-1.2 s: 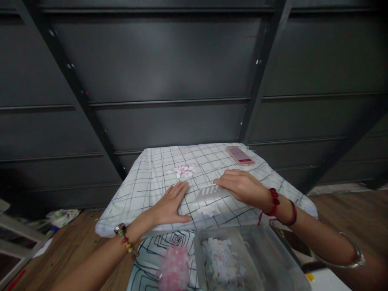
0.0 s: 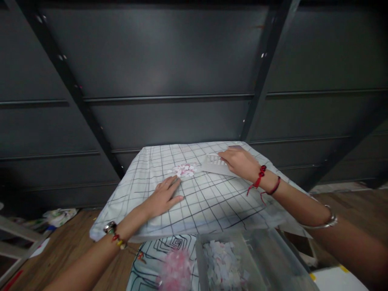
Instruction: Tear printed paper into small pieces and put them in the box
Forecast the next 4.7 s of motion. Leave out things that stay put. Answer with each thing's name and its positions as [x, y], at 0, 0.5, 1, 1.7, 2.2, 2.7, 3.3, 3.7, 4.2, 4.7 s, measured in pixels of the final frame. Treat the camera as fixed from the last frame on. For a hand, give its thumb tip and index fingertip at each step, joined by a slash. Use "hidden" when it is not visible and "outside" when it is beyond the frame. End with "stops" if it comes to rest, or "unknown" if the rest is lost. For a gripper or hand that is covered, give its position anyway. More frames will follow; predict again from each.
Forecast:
translucent slotted plastic divider: [218, 165] [209, 176] [197, 204] [204, 173] [189, 159] [177, 166] [178, 166] [179, 168] [176, 167] [177, 166]
left hand: [183, 198]/[182, 181] [181, 198]/[180, 184] [168, 212]/[168, 191] [163, 194]/[161, 179] [167, 169]/[164, 162] [165, 170]/[162, 164] stops
right hand: [225, 159]/[220, 160] [217, 172]/[212, 173] [212, 199]/[208, 208] [212, 165]/[205, 165] [197, 152]/[187, 151] [187, 157]/[178, 158] [188, 157]/[180, 158] [186, 160]/[181, 159] [183, 161]/[178, 160] [186, 159]/[181, 157]

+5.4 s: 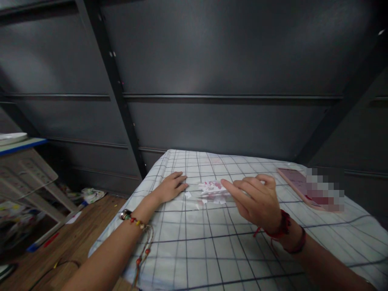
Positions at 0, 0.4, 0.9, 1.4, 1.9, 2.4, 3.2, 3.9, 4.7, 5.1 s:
translucent slotted plastic divider: [215, 196] [218, 197] [231, 192] [234, 195] [241, 198] [239, 197] [243, 205] [274, 236] outside outside
left hand: [187, 185]/[187, 178] [187, 184]/[187, 178] [188, 184]/[188, 177] [189, 184]/[189, 177] [192, 186]/[193, 178] [198, 194]/[200, 181] [202, 210]/[206, 183] [207, 240]/[221, 200] [219, 259]/[239, 240] [211, 204]/[215, 193]
right hand: [236, 188]/[222, 184] [236, 193]/[221, 189] [247, 182]/[234, 179] [248, 184]/[237, 179] [253, 185]/[241, 182] [248, 185]/[236, 181] [252, 190]/[243, 189] [288, 214]/[276, 211] outside outside

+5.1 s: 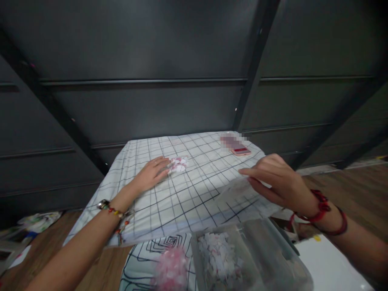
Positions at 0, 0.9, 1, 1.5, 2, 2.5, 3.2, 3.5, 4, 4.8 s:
translucent slotted plastic divider: [235, 190] [186, 159] [187, 159] [191, 163] [198, 173] [208, 188] [234, 212] [235, 207] [194, 161] [173, 167]
small white paper scrap: hidden [178, 169] [179, 169] [181, 176] [186, 186] [196, 206] [215, 230] hidden hidden hidden
left hand: [169, 172]/[173, 164] [163, 166]/[163, 160] [164, 167]/[164, 161] [168, 174]/[170, 164] [173, 184]/[176, 170] [177, 234]/[183, 201] unknown
right hand: [247, 179]/[238, 175] [192, 151]/[189, 150] [192, 152]/[189, 150] [195, 155]/[192, 154] [205, 163]/[200, 162] [216, 176]/[210, 176] [245, 198]/[235, 199] [246, 194]/[238, 192] [198, 154]/[195, 152] [174, 160]/[174, 158]

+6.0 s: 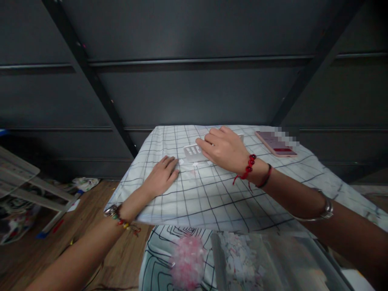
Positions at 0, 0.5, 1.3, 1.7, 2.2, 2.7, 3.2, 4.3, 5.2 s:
translucent slotted plastic divider: [200, 153] [203, 161] [205, 179] [206, 181] [205, 183] [204, 200] [201, 217] [234, 154] [229, 155]
right hand: [202, 145]/[201, 146] [207, 155]/[203, 152] [215, 169]/[209, 165] [215, 172]/[210, 166] [215, 174]/[209, 169] [215, 194]/[206, 186] [211, 212]/[205, 199] [240, 145]/[233, 142] [241, 150]/[233, 147]

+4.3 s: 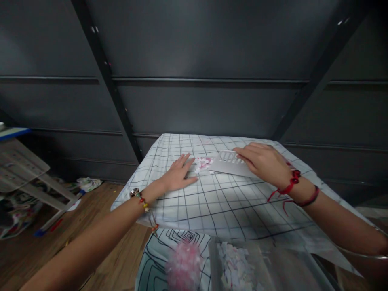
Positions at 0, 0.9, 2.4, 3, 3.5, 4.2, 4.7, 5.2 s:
translucent slotted plastic divider: [233, 163] [229, 164] [237, 184] [230, 244] [243, 167] [200, 155] [205, 156] [202, 163]
left hand: [197, 179]/[194, 161] [195, 184]/[201, 167] [184, 208]/[190, 180] [173, 227]/[181, 199] [190, 189]/[190, 167] [180, 159]/[181, 153] stops
right hand: [239, 156]/[233, 153] [240, 160]/[233, 157] [252, 183]/[243, 181] [258, 243]/[237, 236] [249, 160]/[244, 156] [206, 149]/[200, 149] [211, 149]/[204, 149] [209, 154]/[203, 155]

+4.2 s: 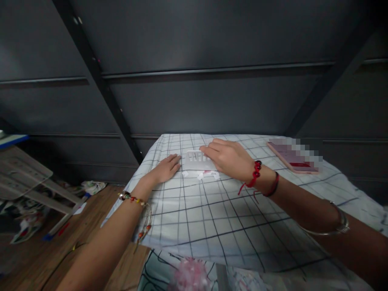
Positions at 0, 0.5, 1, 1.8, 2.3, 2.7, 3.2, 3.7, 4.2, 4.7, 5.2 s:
translucent slotted plastic divider: [202, 162] [208, 164] [205, 173] [204, 266] [241, 196] [246, 185] [237, 148] [228, 160] [250, 159] [252, 168] [246, 196]
small white paper scrap: hidden [191, 180] [190, 188] [185, 235] [183, 270] stops
left hand: [180, 165]/[181, 157] [180, 167]/[181, 160] [179, 167]/[180, 160] [157, 219]/[163, 199] unknown
right hand: [210, 154]/[203, 154] [216, 155]/[207, 155] [213, 162]/[206, 162] [224, 253]/[216, 250] [255, 188]/[243, 180] [256, 183]/[246, 174] [252, 143]/[243, 143] [245, 155]/[235, 153] [269, 157]/[256, 155] [271, 168]/[257, 163] [276, 198]/[256, 192]

